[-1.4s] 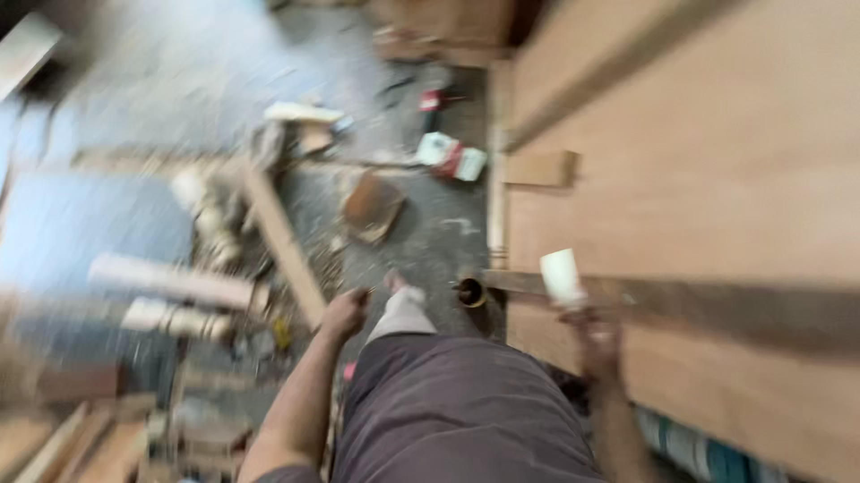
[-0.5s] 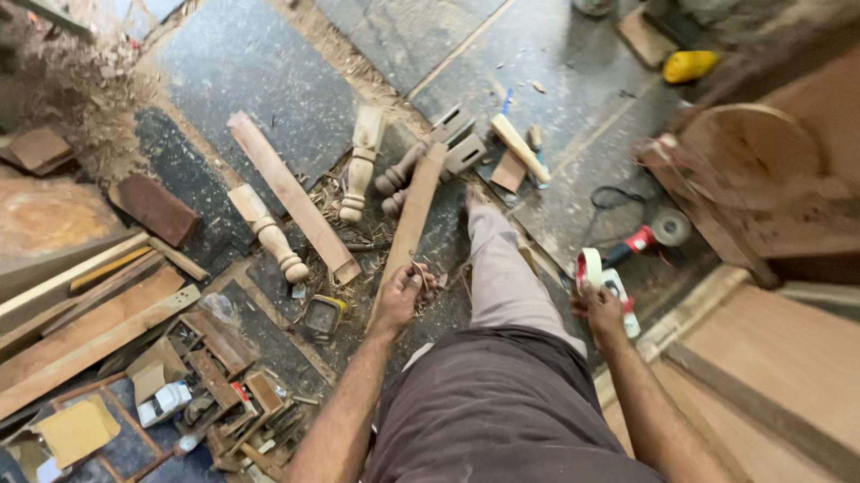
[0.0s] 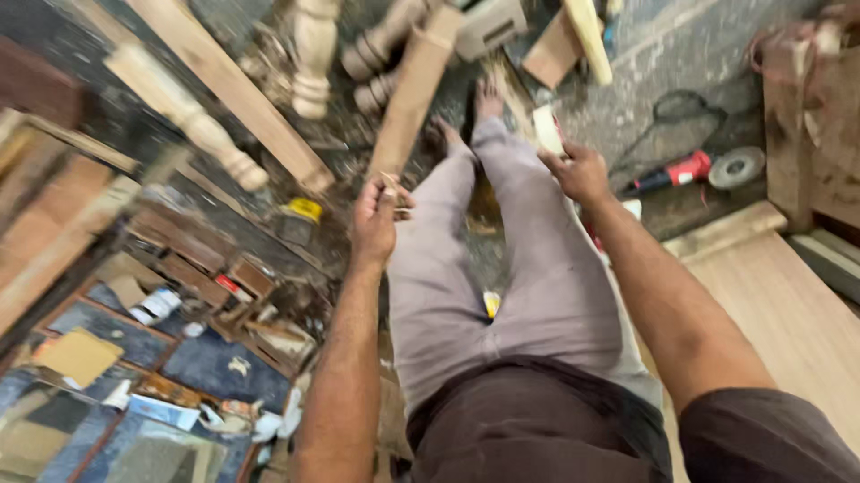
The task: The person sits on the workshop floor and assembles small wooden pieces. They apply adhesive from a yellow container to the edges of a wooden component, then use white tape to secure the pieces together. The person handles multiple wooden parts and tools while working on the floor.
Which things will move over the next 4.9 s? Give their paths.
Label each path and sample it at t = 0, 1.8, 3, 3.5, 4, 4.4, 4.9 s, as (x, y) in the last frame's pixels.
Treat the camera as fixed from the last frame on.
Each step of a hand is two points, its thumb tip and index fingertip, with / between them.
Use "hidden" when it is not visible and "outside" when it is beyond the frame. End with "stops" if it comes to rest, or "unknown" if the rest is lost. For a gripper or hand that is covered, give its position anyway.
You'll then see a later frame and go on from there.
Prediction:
roll of white tape: (547, 131) (425, 1) hidden hidden (459, 70) stops
thin wooden shim: (394, 192) hidden (435, 63) (444, 66) (426, 77) (419, 122) (427, 123)
left hand: (393, 189)/(402, 192) (286, 209)/(267, 157) (434, 65)/(437, 55) (441, 67)/(442, 52) (424, 88)/(418, 74) (411, 140)/(405, 130) (422, 140)/(415, 130)
right hand: (530, 148)/(551, 154) (454, 11)/outside (437, 84)/(432, 42) (445, 92)/(439, 52) (431, 67)/(431, 64) (435, 108)/(432, 108) (439, 109)/(435, 108)

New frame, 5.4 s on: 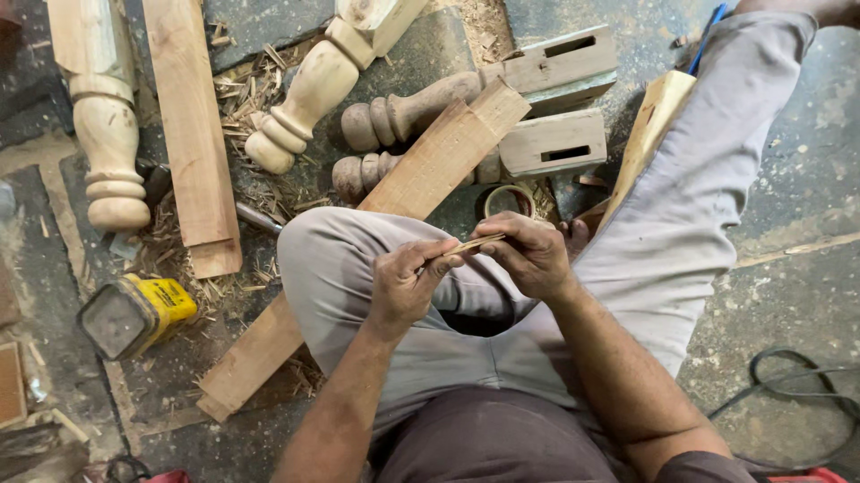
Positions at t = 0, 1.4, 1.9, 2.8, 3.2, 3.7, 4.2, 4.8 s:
thin wooden shim: (473, 244) (506, 176) (498, 177) (495, 187) (497, 185) (463, 111) (482, 116) (493, 108)
left hand: (455, 259)/(453, 242) (493, 177)/(490, 175) (485, 181)/(489, 183) (489, 192)/(489, 185) (485, 193)/(486, 188) (458, 118)/(455, 119) (473, 127)/(470, 126) (488, 119)/(491, 110)
right hand: (482, 245)/(479, 232) (509, 181)/(504, 173) (515, 178)/(503, 165) (504, 186)/(496, 181) (505, 201)/(502, 185) (480, 242)/(478, 215) (494, 246)/(492, 218) (498, 242)/(497, 218)

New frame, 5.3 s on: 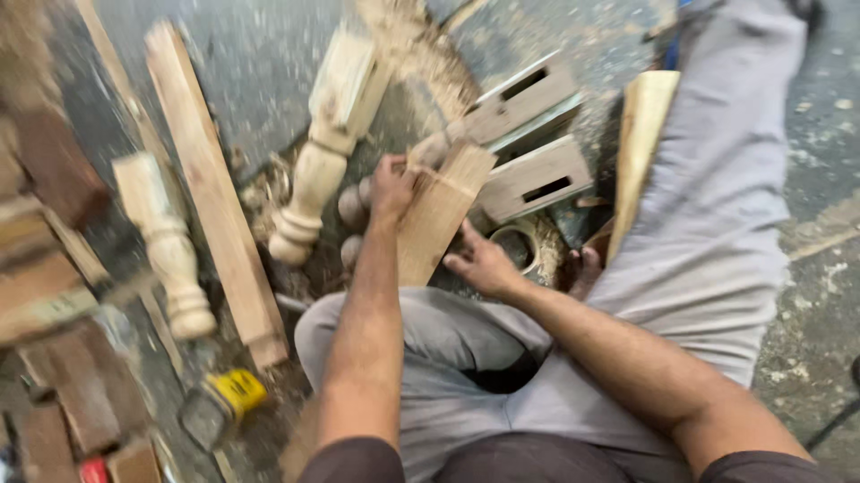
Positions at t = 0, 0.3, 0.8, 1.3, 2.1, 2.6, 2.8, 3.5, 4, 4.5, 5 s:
thin wooden shim: (436, 172) (418, 184) (458, 190) hidden hidden (583, 205) (584, 211) hidden hidden (560, 205) (555, 226)
small reddish wood sliver: hidden hidden hidden hidden hidden (618, 157) (618, 157) (618, 157) (623, 148) (629, 137) (571, 179)
wooden rail with tenon ends: (414, 262) (413, 273) (445, 271) (443, 275) (439, 284) stops
pale tapered wooden leg: (640, 154) (640, 154) (640, 154) (640, 154) (640, 154) (668, 129) (722, 95) (713, 112) stops
short flat reddish board: hidden hidden hidden (689, 192) (670, 238) (652, 240) stops
left hand: (421, 162)/(409, 155) (426, 183)/(413, 180) (456, 188)/(452, 179) (538, 194)/(518, 167) (587, 223)/(590, 199) (579, 217)/(581, 209) (581, 213)/(593, 212) (517, 251)/(516, 216) (522, 247)/(517, 215) (564, 217)/(564, 185) (555, 191)/(545, 196)
right hand: (446, 261)/(463, 216) (444, 247)/(466, 210) (502, 207)/(505, 185) (703, 164)/(704, 167) (678, 186)/(678, 179) (631, 191)/(631, 191) (669, 145)/(670, 140) (645, 152)/(643, 140) (627, 155)/(629, 148) (646, 128)/(633, 109) (577, 196)/(569, 193)

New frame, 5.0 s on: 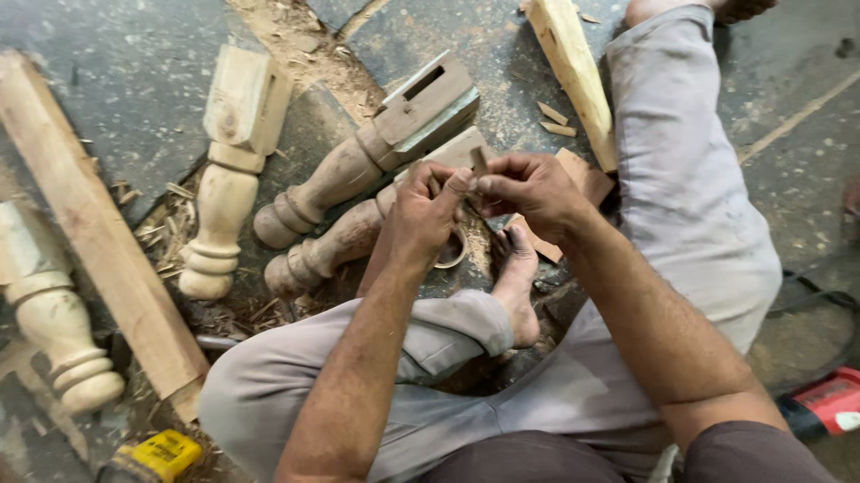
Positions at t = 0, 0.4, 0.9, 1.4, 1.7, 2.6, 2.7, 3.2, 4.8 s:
thin wooden shim: (473, 209) (478, 174) (443, 210) (431, 198) (434, 201) (401, 181) (407, 186) (411, 185) hidden
small reddish wood sliver: (480, 164) (496, 171) hidden hidden hidden hidden hidden hidden hidden
left hand: (467, 176)/(460, 183) (493, 192)/(481, 162) (442, 217)/(443, 217) (425, 211)/(424, 208) (429, 213)/(433, 217) (388, 180)/(383, 180) (401, 192)/(397, 199) (404, 200)/(403, 193) (73, 386)/(74, 382)
right hand: (488, 179)/(481, 177) (519, 165)/(513, 159) (457, 207)/(452, 203) (448, 201)/(443, 183) (447, 193)/(441, 186) (429, 174)/(426, 169) (432, 173)/(431, 170) (421, 186)/(424, 169) (509, 158)/(537, 114)

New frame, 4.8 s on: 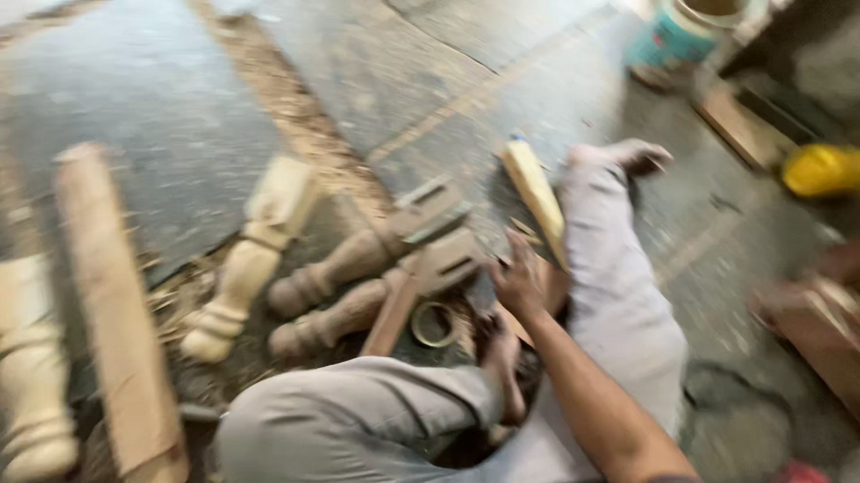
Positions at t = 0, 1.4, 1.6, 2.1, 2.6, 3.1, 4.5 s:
yellow adhesive container: hidden outside (65, 422) (463, 360) (449, 338) (447, 326) (459, 356)
grey square container lid: hidden outside (79, 409) (476, 368) (497, 343) hidden (664, 292)
left hand: (37, 452)/(32, 452) outside (23, 451)/(38, 437) (469, 294)/(448, 313) (428, 283)/(421, 306) (408, 277)/(421, 301) (462, 316)/(435, 338)
right hand: (489, 259)/(510, 228) (469, 280)/(468, 253) (417, 301)/(412, 269) (474, 298)/(474, 293) (522, 319)/(510, 305) (644, 270)/(651, 239) (494, 415)/(474, 373)

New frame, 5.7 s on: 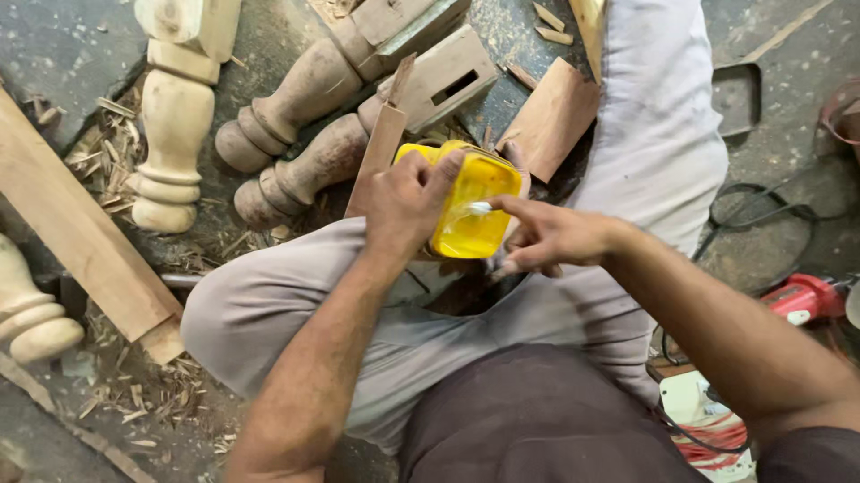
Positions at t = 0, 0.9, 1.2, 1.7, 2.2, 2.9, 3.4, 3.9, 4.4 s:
thin wooden shim: hidden hidden (398, 81) (366, 48) outside (331, 9) (337, 39) (325, 24) (342, 13)
yellow adhesive container: (470, 201) outside (755, 9) outside stops
left hand: (463, 158)/(431, 186) (373, 69)/(356, 56) (398, 91)/(388, 83) (364, 64)/(361, 56) (348, 8)/(349, 6) (328, 24)/(326, 23) (335, 47)/(330, 41) (327, 33)/(324, 27) (337, 29)/(331, 20)
right hand: (504, 268)/(489, 217) (768, 52)/(793, 24) (731, 37)/outside (455, 116)/(467, 60) (450, 113)/(414, 72) (437, 121)/(397, 109) (418, 159)/(379, 127) (422, 116)/(381, 102) (439, 76)/(394, 63)

